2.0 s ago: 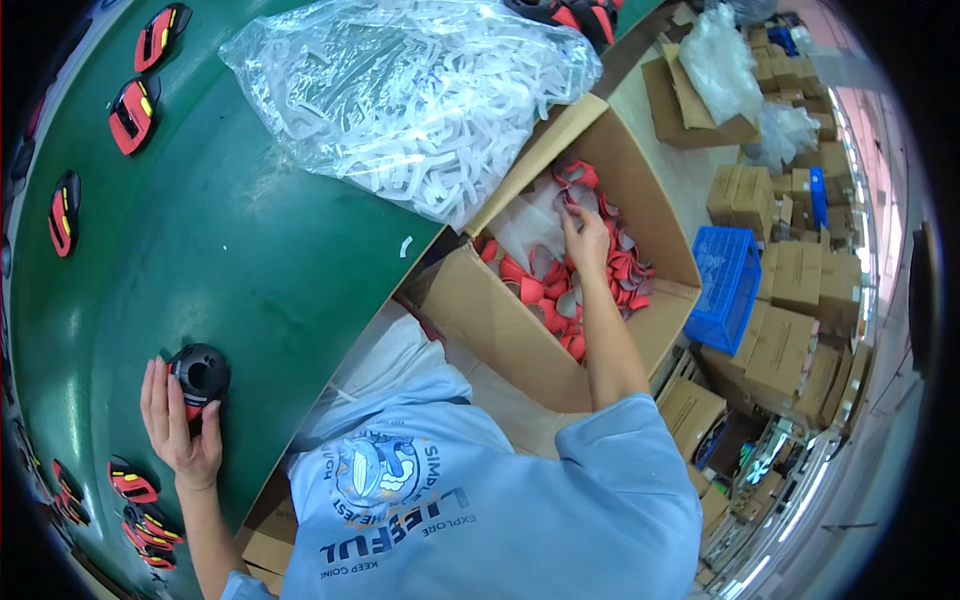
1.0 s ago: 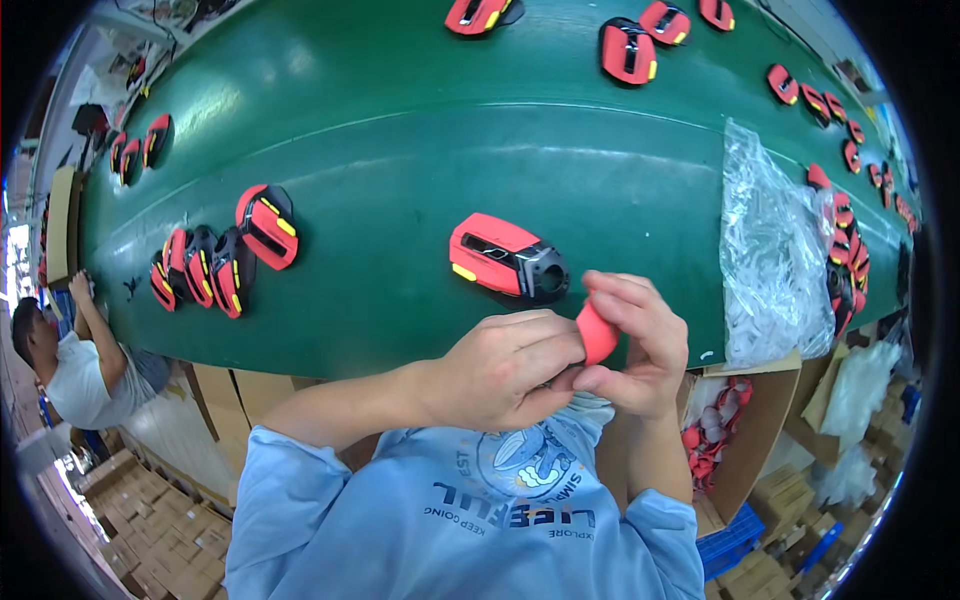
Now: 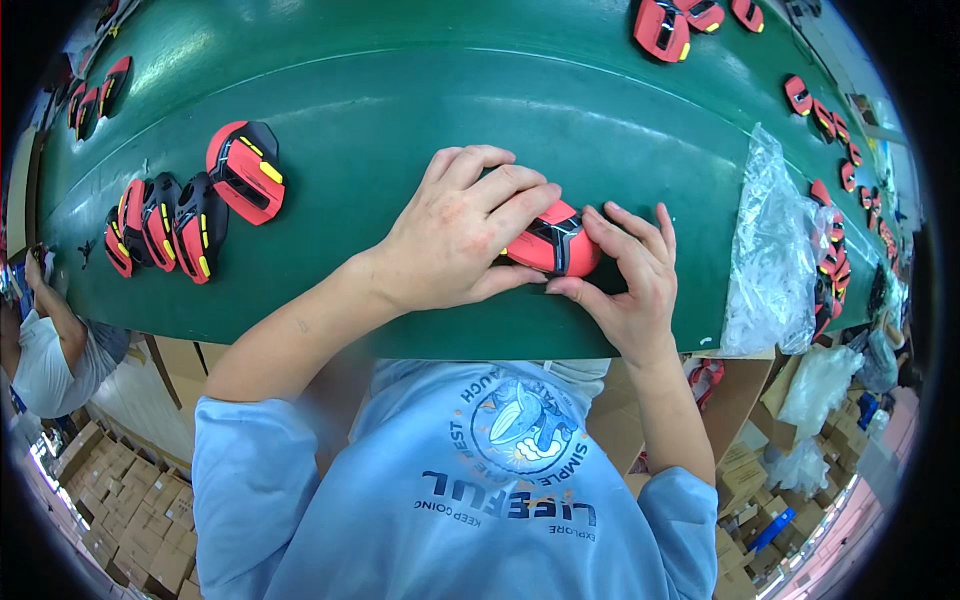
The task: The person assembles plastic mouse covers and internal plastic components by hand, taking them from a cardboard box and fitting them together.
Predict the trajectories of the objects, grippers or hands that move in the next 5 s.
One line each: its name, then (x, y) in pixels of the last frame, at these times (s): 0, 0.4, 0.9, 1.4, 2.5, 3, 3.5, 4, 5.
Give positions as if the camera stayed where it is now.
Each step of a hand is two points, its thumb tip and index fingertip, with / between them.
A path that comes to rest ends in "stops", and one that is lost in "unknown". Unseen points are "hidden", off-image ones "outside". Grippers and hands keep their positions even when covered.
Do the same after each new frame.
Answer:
red and black mouse shell: (533, 240) (548, 245) (458, 79) outside outside stops
red curved mouse cover: (583, 249) (586, 258) hidden hidden outside stops
red and black mouse shell: outside outside outside outside (592, 238) (579, 230) (561, 222) (593, 239) (593, 239)
red curved mouse cover: hidden hidden hidden hidden hidden hidden hidden (709, 382) (628, 311)
left hand: (530, 274)/(553, 193) (527, 261)/(578, 246) (487, 262)/(536, 225) outside (579, 267)/(621, 190) (542, 237)/(590, 185) (525, 225)/(579, 171) (576, 378)/(611, 296) (621, 330)/(619, 328)
right hand: (552, 284)/(586, 222) (595, 258)/(625, 194) (424, 216)/(460, 155) (744, 244)/(752, 238) (617, 254)/(626, 233) (591, 290)/(597, 225) (722, 367)/(716, 359) (711, 386)/(715, 385) (607, 324)/(641, 269)

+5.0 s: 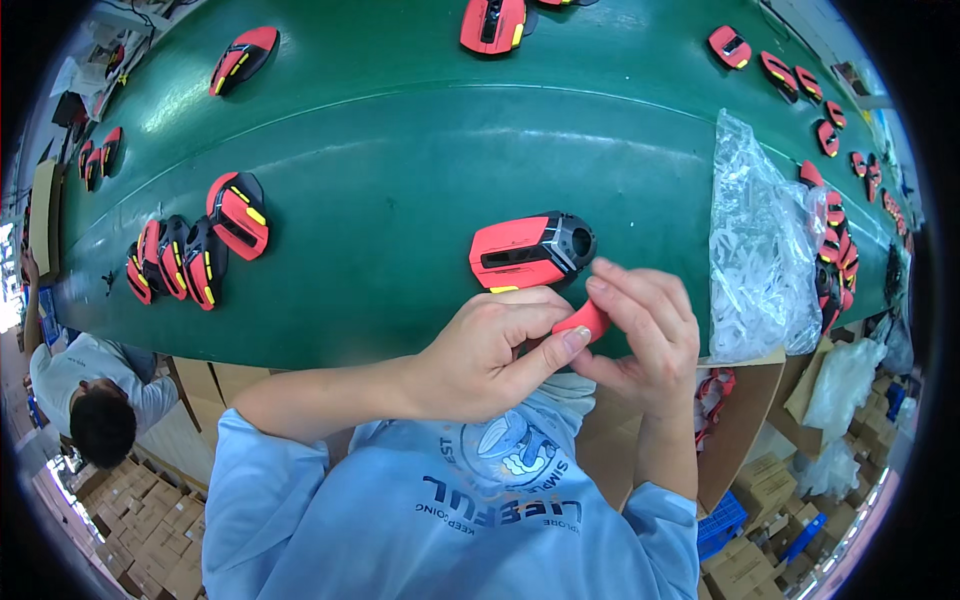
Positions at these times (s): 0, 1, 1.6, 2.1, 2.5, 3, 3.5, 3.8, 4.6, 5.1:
red and black mouse shell: (530, 252) (530, 252) (530, 252) (528, 263) (540, 250) (531, 253) (522, 255) (297, 78) (212, 45) (212, 45)
red curved mouse cover: (583, 322) (571, 333) (622, 260) (566, 259) (577, 263) (567, 261) (558, 260) (323, 51) (225, 29) (225, 29)
left hand: (572, 342)/(576, 341) (573, 286)/(573, 330) (555, 300)/(549, 216) (504, 297)/(541, 223) (527, 290)/(562, 261) (476, 264)/(508, 238) (519, 285)/(545, 249) (323, 78)/(298, 41) (446, 37)/outside unknown
right hand: (569, 338)/(592, 278) (551, 334)/(574, 293) (599, 286)/(629, 212) (563, 297)/(569, 229) (559, 295)/(575, 235) (417, 231)/(443, 169) (622, 242)/(615, 223) (726, 295)/(727, 286) (734, 231)/(740, 222) (735, 244)/(740, 222)

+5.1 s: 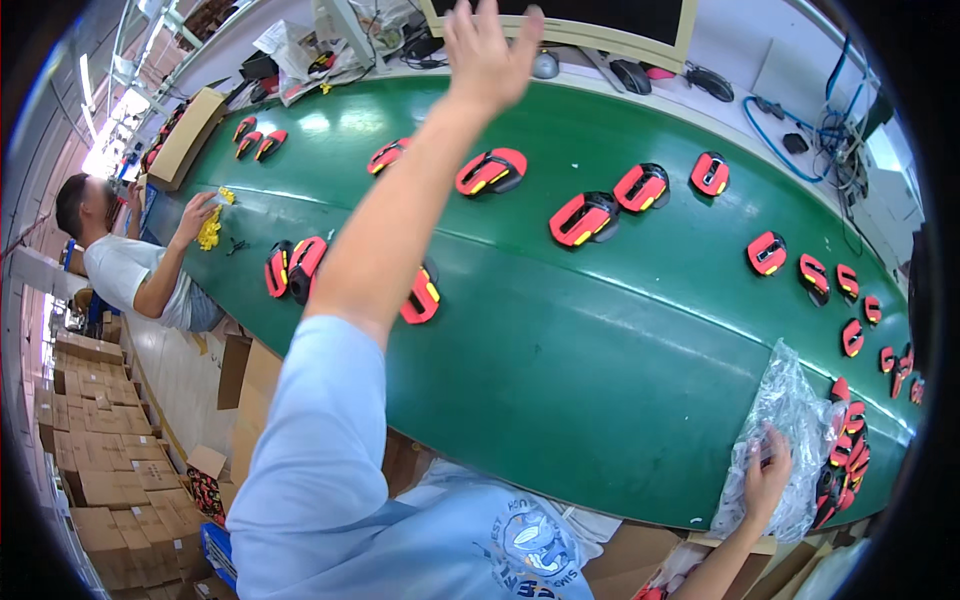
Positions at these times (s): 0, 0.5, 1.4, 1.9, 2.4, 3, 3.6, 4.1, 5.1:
red and black mouse shell: (583, 219) (583, 219) (583, 219) (583, 219) (606, 402) (618, 409) (603, 426) (601, 417) (607, 406)
red and black mouse shell: (641, 187) (641, 187) (641, 187) (641, 187) (641, 187) (641, 187) (641, 187) (641, 187) (663, 180)
red and black mouse shell: (710, 174) (710, 174) (710, 174) (710, 174) (710, 174) (710, 174) (710, 174) (710, 174) (679, 182)
red and black mouse shell: (766, 252) (766, 252) (766, 252) (766, 252) (766, 252) (766, 252) (766, 252) (766, 252) (739, 246)
small translucent white plastic strip: hidden hidden hidden hidden (660, 448) (638, 425) (618, 427) hidden hidden
left hand: (548, 26)/outside (508, 21)/(466, 15) (491, 75)/(448, 48) (573, 206)/(515, 161) (586, 424)/(628, 368) (609, 440)/(613, 428) (596, 445)/(638, 403) (596, 441)/(639, 390) (666, 197)/(637, 163)
right hand: (758, 441)/(767, 423) (760, 444)/(762, 432) (761, 459)/(764, 447) (802, 467)/(811, 452) (668, 446)/(687, 418) (627, 442)/(644, 418) (617, 438)/(631, 419) (608, 440)/(624, 417) (714, 276)/(731, 224)

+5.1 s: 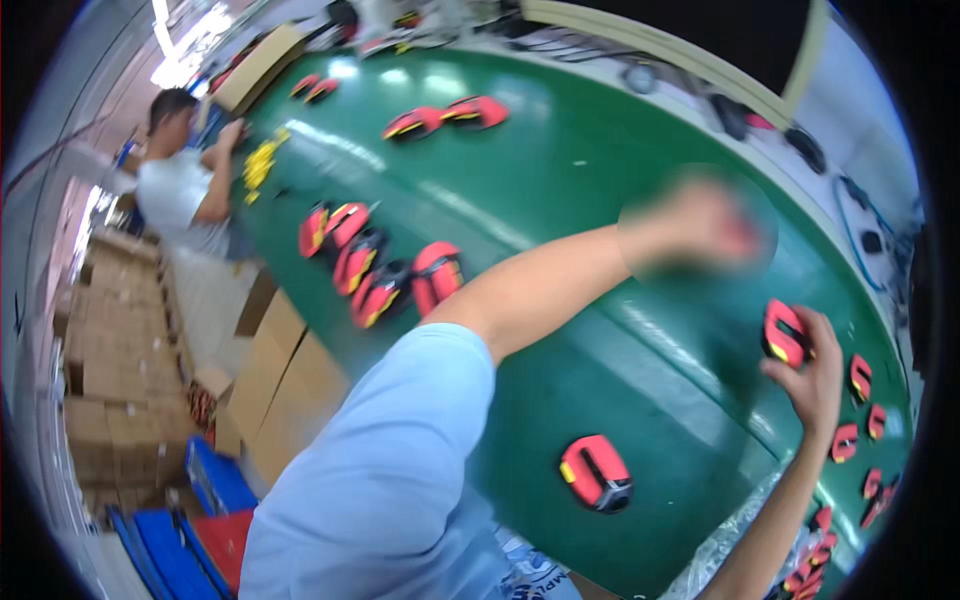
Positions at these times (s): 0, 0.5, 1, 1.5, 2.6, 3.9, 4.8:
red and black mouse shell: (595, 472) (595, 472) (595, 472) (595, 472) (595, 472) (595, 472) (613, 460)
red and black mouse shell: (727, 232) (259, 307) (297, 295) hidden hidden (308, 294) (308, 294)
red and black mouse shell: (742, 237) (237, 290) (282, 273) hidden hidden (298, 274) (298, 274)
red and black mouse shell: (785, 333) (431, 425) (352, 339) hidden hidden (346, 332) (346, 332)
red and black mouse shell: (845, 442) (845, 442) (845, 442) (837, 416) (678, 555) (421, 397) (421, 397)
red and black mouse shell: (859, 378) (859, 378) (859, 378) (859, 378) (797, 276) (481, 300) (481, 300)
red and black mouse shell: (876, 421) (876, 421) (876, 421) (876, 421) (808, 310) (429, 344) (429, 344)
left hand: (726, 253)/(704, 204) (291, 312)/(268, 280) (311, 301)/(278, 252) (666, 367)/(732, 299) (797, 314)/(790, 276) (521, 491)/(565, 440) (599, 469)/(645, 434)
right hand: (749, 358)/(784, 304) (466, 435)/(424, 388) (387, 361)/(355, 320) (823, 395)/(844, 393) (637, 584)/(683, 581) (771, 516)/(779, 503) (737, 552)/(740, 553)

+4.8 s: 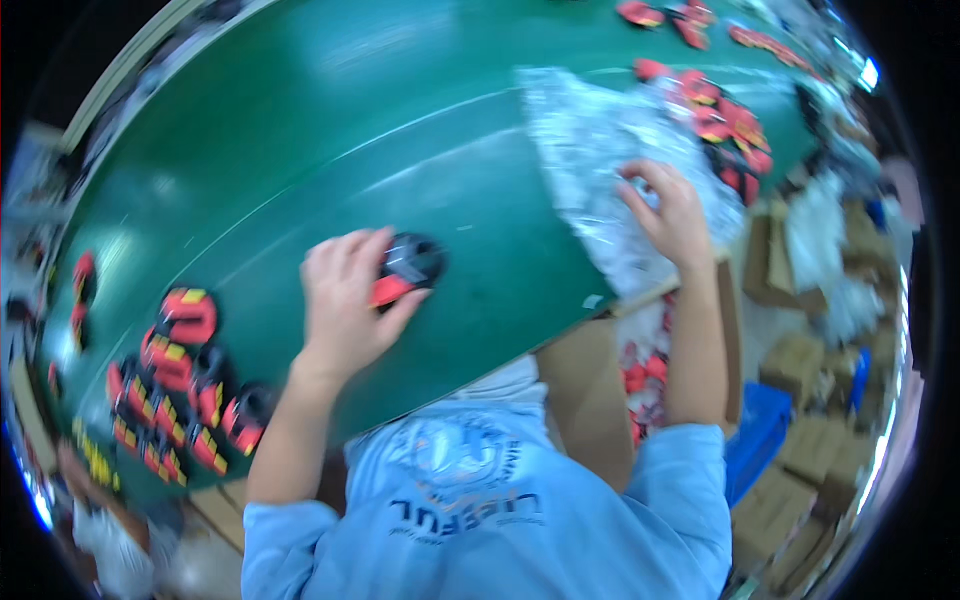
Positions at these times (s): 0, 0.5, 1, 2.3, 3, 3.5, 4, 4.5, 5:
red and black mouse shell: (393, 273) (370, 278) (355, 278) (413, 281) (420, 288) (430, 285) (436, 270) (312, 192) (220, 137)
red curved mouse cover: hidden hidden (639, 338) (516, 258) (502, 262) (494, 260) (493, 264) (403, 205) (307, 148)
left hand: (412, 290)/(389, 228) (378, 291)/(361, 235) (373, 293)/(349, 234) (440, 318)/(408, 243) (433, 315)/(418, 249) (431, 312)/(417, 250) (452, 308)/(459, 259) (428, 318)/(438, 267) (357, 112)/(334, 54)
right hand: (631, 184)/(637, 183) (717, 274)/(714, 275) (649, 339)/(648, 343) (496, 291)/(490, 245) (465, 309)/(442, 237) (462, 310)/(439, 240) (471, 294)/(450, 236) (344, 290)/(339, 259) (595, 235)/(591, 227)

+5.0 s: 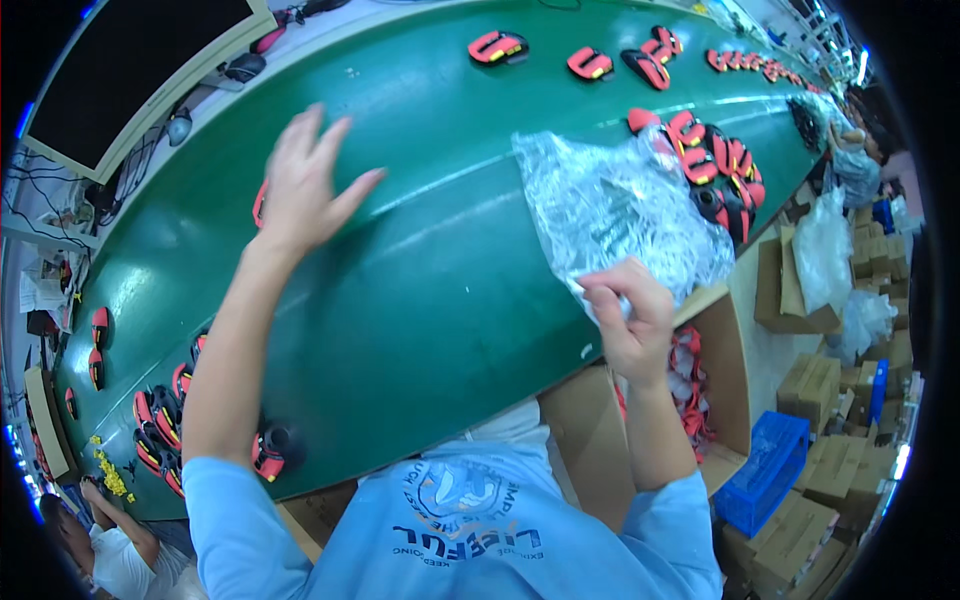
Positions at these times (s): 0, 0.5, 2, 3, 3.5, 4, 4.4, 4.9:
red curved mouse cover: (326, 201) (251, 157) stops
red and black mouse shell: (498, 48) (507, 52) (418, 308) (421, 310) (403, 316) (392, 314) (392, 314) (417, 316)
small translucent white plastic strip: hidden hidden hidden (506, 274) (460, 308) (447, 327) (431, 356) (447, 302)
left hand: (374, 173)/(353, 117) (513, 62)/(478, 27) (412, 330)/(409, 276) (429, 337)/(425, 278) (429, 331)/(414, 275) (414, 336)/(404, 339) (407, 352)/(425, 377) (444, 344)/(438, 282)
right hand: (585, 287)/(581, 280) (641, 241)/(642, 232) (596, 211)/(609, 199) (479, 283)/(470, 253) (455, 316)/(457, 290) (459, 311)/(454, 296) (436, 366)/(422, 344) (450, 309)/(453, 296)

